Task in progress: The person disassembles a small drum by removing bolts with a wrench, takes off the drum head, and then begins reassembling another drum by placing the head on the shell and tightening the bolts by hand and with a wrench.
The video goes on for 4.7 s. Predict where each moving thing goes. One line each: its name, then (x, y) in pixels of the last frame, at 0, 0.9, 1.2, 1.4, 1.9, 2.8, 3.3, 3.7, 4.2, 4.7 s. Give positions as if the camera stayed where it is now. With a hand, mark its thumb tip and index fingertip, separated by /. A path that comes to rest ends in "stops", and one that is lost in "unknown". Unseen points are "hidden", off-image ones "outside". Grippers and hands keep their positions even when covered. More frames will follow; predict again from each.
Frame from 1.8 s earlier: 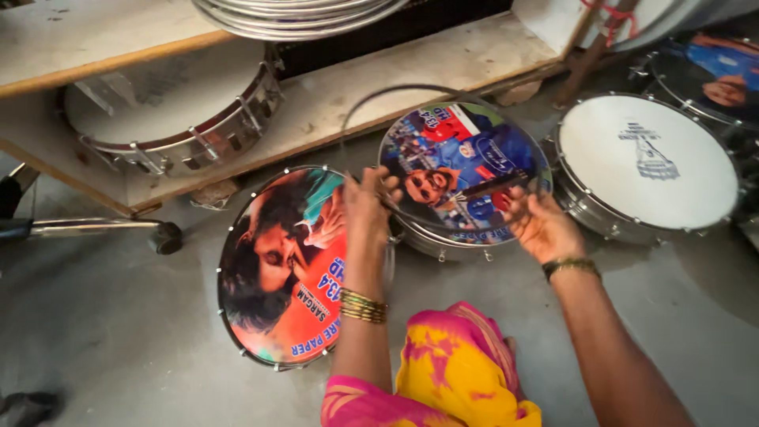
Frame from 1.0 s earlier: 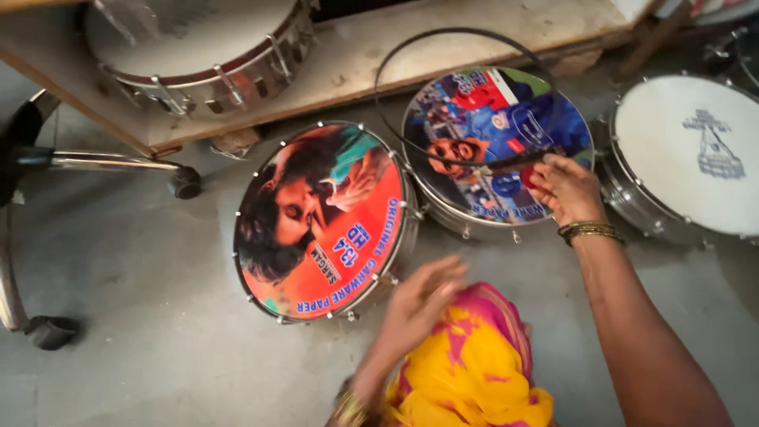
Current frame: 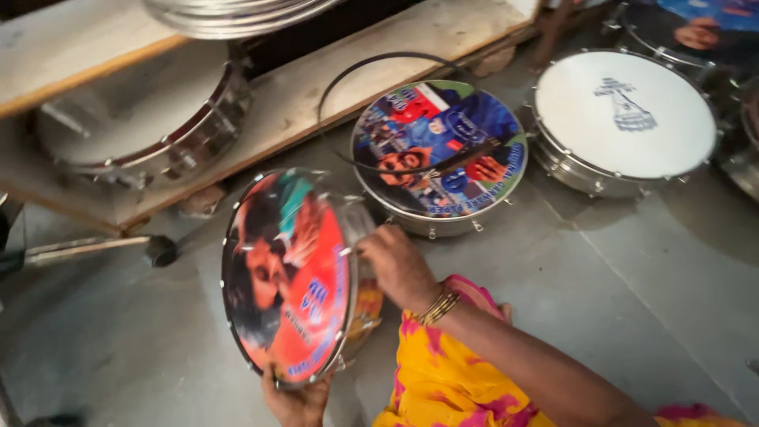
steel drum with orange printed head: (301, 278) (737, 314) (742, 331) (719, 324) (717, 317) outside outside outside outside outside
steel hook bolt: hidden outside outside (743, 283) (738, 279) outside outside outside outside outside
steel hook bolt: hidden (715, 230) (754, 227) (731, 223) (718, 219) outside outside outside outside outside
left hand: (268, 365)/(291, 337) (501, 342)/(544, 345) (558, 359)/(616, 377) (560, 368)/(620, 391) (552, 383)/(593, 415) outside outside outside outside outside
right hand: (372, 257)/(358, 248) outside outside (751, 294)/(758, 277) (756, 297)/(757, 281) outside outside outside outside outside

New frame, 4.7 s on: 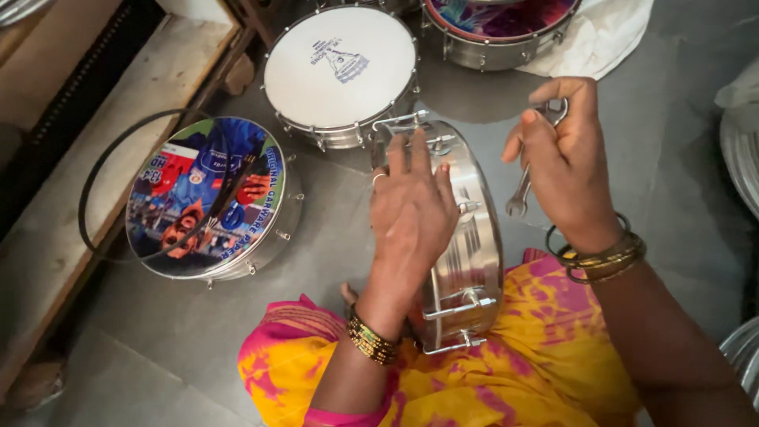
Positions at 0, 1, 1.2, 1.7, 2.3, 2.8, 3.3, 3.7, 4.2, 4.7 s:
steel drum with orange printed head: (451, 235) (436, 238) (443, 241) (439, 233) (435, 236) stops
small steel wrench: (536, 159) (485, 236) (511, 251) (469, 154) (511, 225) (461, 153) (488, 254) (477, 169) (471, 235) (480, 169)
steel hook bolt: (466, 208) (459, 210) (461, 214) (455, 211) (454, 211) (452, 212) (456, 215) (451, 217) stops
left hand: (443, 166)/(416, 130) (431, 173)/(411, 136) (432, 174)/(412, 136) (429, 174)/(409, 137) (426, 176)/(406, 138) stops
right hand: (530, 115)/(536, 99) (480, 239)/(486, 243) (510, 258)/(520, 250) (457, 127)/(450, 123) (532, 232)/(533, 232) (446, 122)/(437, 124) (486, 287)/(485, 287) (475, 128)/(462, 121) (474, 266)/(468, 265) (490, 129)/(480, 119)

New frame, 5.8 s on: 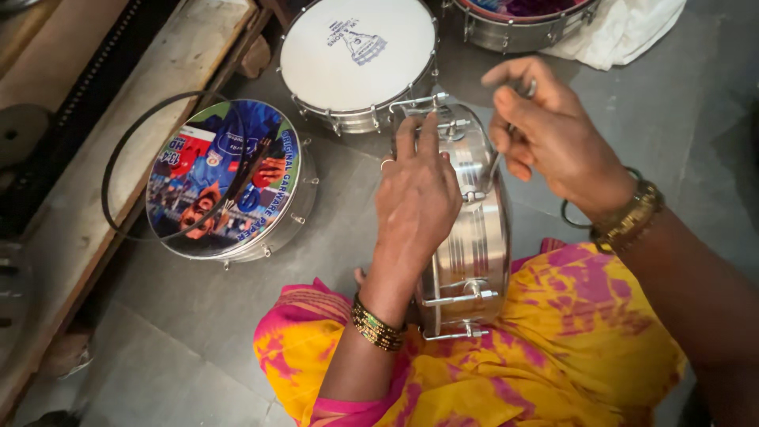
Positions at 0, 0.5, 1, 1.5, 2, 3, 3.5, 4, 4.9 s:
small steel wrench: (505, 142) (505, 174) (618, 194) (499, 202) (508, 207) (503, 218) (501, 224) (522, 211) (527, 203)
steel hook bolt: (472, 197) (468, 199) (464, 200) (466, 203) (458, 200) (449, 198) (451, 199) (463, 200) (439, 204)
steel hook bolt: (452, 123) (449, 125) (446, 129) (446, 129) (431, 130) (420, 130) (419, 130) (435, 128) (435, 133)
left hand: (444, 160)/(430, 115) (438, 158)/(425, 118) (438, 157)/(425, 116) (447, 160)/(430, 120) (447, 209)/(446, 189) (433, 208)/(435, 192) (435, 208)/(437, 192) (450, 208)/(451, 194) (439, 215)/(401, 182)
right hand: (504, 94)/(490, 85) (491, 180)/(490, 170) (620, 177)/(612, 173) (480, 216)/(481, 192) (490, 207)/(482, 188) (494, 246)/(463, 194) (481, 211)/(468, 183) (496, 211)/(490, 188) (507, 209)/(511, 190)

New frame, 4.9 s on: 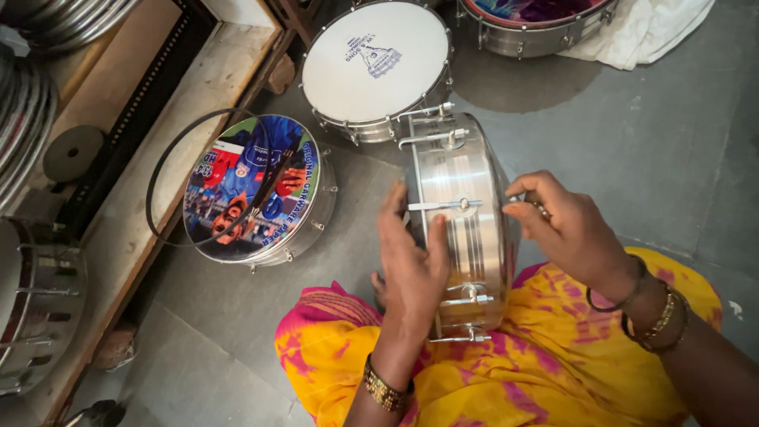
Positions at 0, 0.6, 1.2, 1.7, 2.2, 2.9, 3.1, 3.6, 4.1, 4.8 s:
steel drum with orange printed head: (460, 225) (447, 224) (428, 231) (437, 231) (447, 239) (439, 238) (442, 241) (446, 219) (427, 215) (413, 211)
small steel wrench: (529, 204) (539, 224) (526, 191) (516, 163) (529, 155) (544, 145) (550, 179) (552, 173) (465, 132) (453, 168)
steel hook bolt: (441, 205) (415, 213) (388, 223) (476, 126) (500, 180) (521, 225) stops
steel hook bolt: (433, 138) (412, 142) (396, 150) (404, 151) (415, 155) (411, 160) (410, 166) (427, 196) stops
left hand: (438, 216)/(401, 185) (387, 217)/(386, 206) (363, 223)/(346, 193) (410, 200)/(368, 160) (404, 165)/(404, 149) (405, 166)/(399, 159) (401, 170)/(398, 161) (425, 206)/(417, 196) (428, 198)/(416, 189) (425, 198)/(411, 187)
right hand: (509, 210)/(513, 191) (507, 198)/(491, 196) (409, 232)/(407, 217) (482, 159)/(485, 151) (532, 220)/(535, 216) (538, 128)/(534, 141) (545, 152)/(543, 152) (561, 143)/(555, 128) (457, 95)/(460, 75) (446, 161)/(448, 144)

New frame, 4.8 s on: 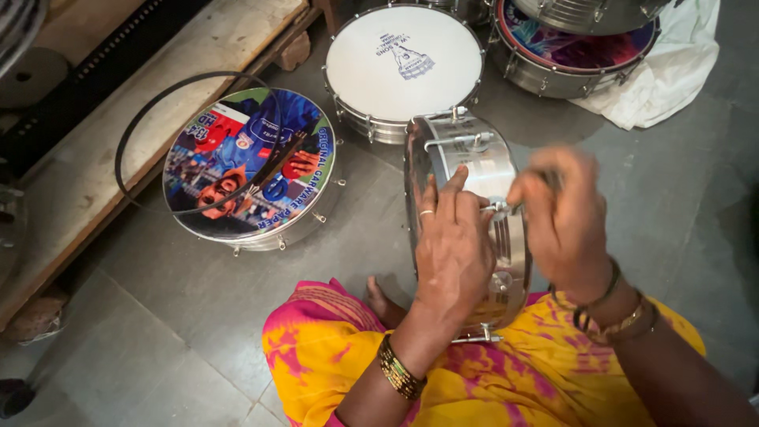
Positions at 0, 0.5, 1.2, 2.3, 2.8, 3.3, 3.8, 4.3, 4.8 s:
steel drum with orange printed head: (470, 225) (484, 234) stops
small steel wrench: (534, 190) (588, 187) (511, 150) (535, 263) (519, 149) (517, 162) (588, 191) (507, 163) (586, 215)
right hand: (527, 182)/(534, 165) (599, 182)/(609, 165) (501, 120)/(492, 109) (537, 274)/(540, 275) (515, 120)/(502, 100) (512, 137)/(499, 123) (600, 180)/(606, 145) (499, 138)/(486, 124) (579, 217)/(565, 193)

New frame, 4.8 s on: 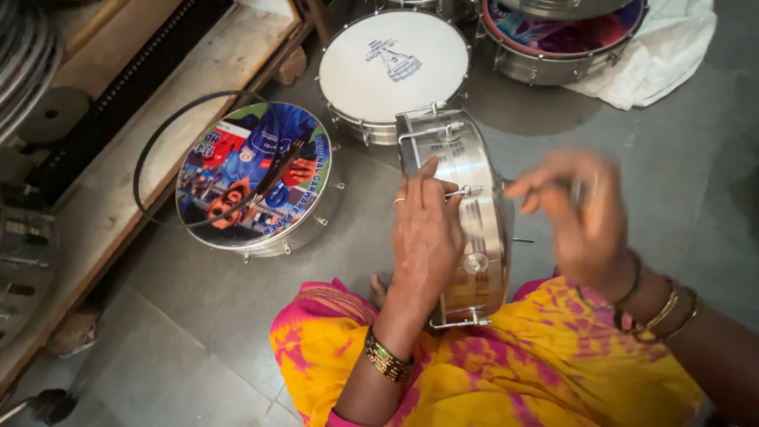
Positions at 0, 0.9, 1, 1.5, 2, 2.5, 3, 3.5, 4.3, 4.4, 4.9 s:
small steel wrench: (546, 187) (513, 241) (557, 237) (504, 177) (488, 192) (483, 192) (487, 193) (491, 204) (496, 222) (498, 240) (508, 208)
right hand: (539, 190)/(525, 169) (516, 240)/(513, 236) (555, 228)/(551, 222) (489, 184)/(483, 175) (477, 201)/(469, 179) (477, 201)/(474, 177) (482, 205)/(477, 175) (493, 241)/(478, 186) (501, 225)/(485, 170) (500, 240)/(478, 186) (483, 197)/(479, 178)

